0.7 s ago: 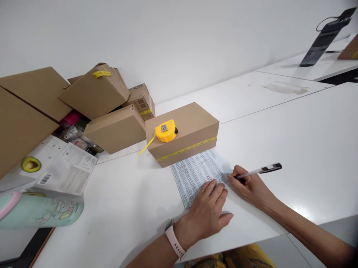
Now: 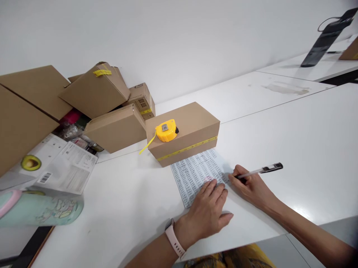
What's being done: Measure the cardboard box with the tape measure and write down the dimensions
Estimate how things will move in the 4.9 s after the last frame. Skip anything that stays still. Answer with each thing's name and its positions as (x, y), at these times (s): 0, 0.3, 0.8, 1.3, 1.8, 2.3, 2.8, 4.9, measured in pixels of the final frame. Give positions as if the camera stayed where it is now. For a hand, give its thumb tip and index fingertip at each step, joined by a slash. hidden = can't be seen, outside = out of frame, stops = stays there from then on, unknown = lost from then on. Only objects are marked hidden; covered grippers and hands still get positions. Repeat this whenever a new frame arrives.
yellow tape measure: (167, 130) (167, 130) (167, 130) (167, 130) (167, 130) (167, 130) (167, 130) (136, 136)
black and clear pen: (258, 171) (257, 170) (258, 169) (258, 170) (257, 170) (268, 183) (241, 180) (241, 180)
left hand: (235, 216)/(228, 191) (235, 216)/(228, 191) (235, 216)/(228, 191) (235, 216)/(228, 191) (235, 216)/(228, 191) (234, 216)/(227, 191) (185, 155)/(181, 145) (133, 129)/(134, 129)
right hand: (227, 176)/(239, 183) (228, 177)/(238, 183) (228, 176)/(238, 182) (228, 176)/(237, 183) (228, 177)/(238, 183) (238, 168)/(236, 168) (249, 167)/(238, 156) (200, 109)/(205, 118)

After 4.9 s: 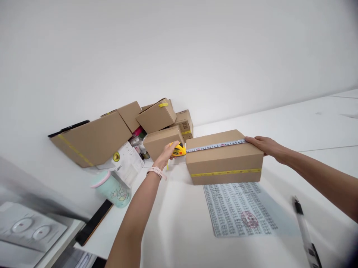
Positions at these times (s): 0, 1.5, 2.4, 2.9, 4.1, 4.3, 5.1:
cardboard box with yellow tape stripe: (224, 157) (224, 157) (225, 153) (233, 155) (229, 153) (229, 153) (232, 158)
yellow tape measure: (178, 150) (252, 194) (177, 168) (228, 233) (259, 247) (260, 247) (186, 201)
left hand: (179, 145)/(179, 145) (243, 169)/(254, 183) (178, 160)/(180, 158) (232, 227)/(222, 203) (261, 238)/(248, 216) (263, 238)/(251, 216) (187, 195)/(186, 185)
right hand: (244, 136)/(250, 145) (217, 132)/(219, 135) (249, 125)/(247, 126) (253, 127)/(243, 129) (244, 131)/(226, 128) (244, 131)/(226, 128) (269, 144)/(265, 132)

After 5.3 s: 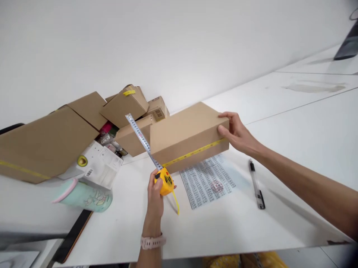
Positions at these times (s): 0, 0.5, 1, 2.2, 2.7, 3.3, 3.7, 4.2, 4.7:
yellow tape measure: (164, 182) (204, 214) (233, 229) (169, 134) stops
black and clear pen: (257, 184) (257, 184) (257, 184) hidden (261, 174) (270, 179) (268, 173) (266, 176) (265, 177)
left hand: (163, 177)/(162, 171) (207, 211)/(203, 204) (226, 237)/(213, 198) (239, 221)/(233, 188) stops
right hand: (219, 128)/(219, 117) (267, 121)/(247, 119) (272, 193)/(266, 181) unknown

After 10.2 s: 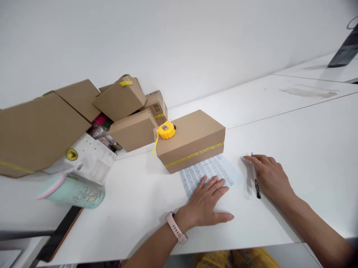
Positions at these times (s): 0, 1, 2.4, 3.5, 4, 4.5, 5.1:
yellow tape measure: (166, 130) (174, 134) (162, 137) (147, 151) (150, 151) (148, 159) (222, 190)
black and clear pen: (255, 177) (245, 180) stops
left hand: (237, 220)/(230, 187) (198, 175)/(189, 160) (159, 128)/(170, 133) (140, 143)/(152, 147) (141, 144)/(153, 147) (141, 163)/(154, 155) (209, 190)/(217, 189)
right hand: (259, 168)/(244, 158) (261, 176)/(257, 164) (208, 114)/(223, 122) (212, 122)/(212, 126) (213, 124)/(214, 128) unknown

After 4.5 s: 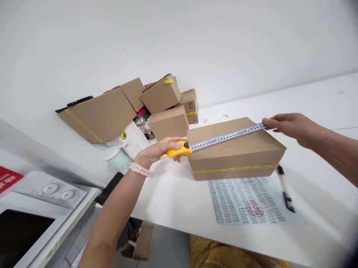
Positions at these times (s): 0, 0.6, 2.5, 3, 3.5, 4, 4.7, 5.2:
yellow tape measure: (179, 150) (257, 197) hidden hidden (274, 252) (228, 256) (189, 181) (205, 205)
left hand: (184, 146)/(191, 144) (253, 178)/(257, 185) unknown

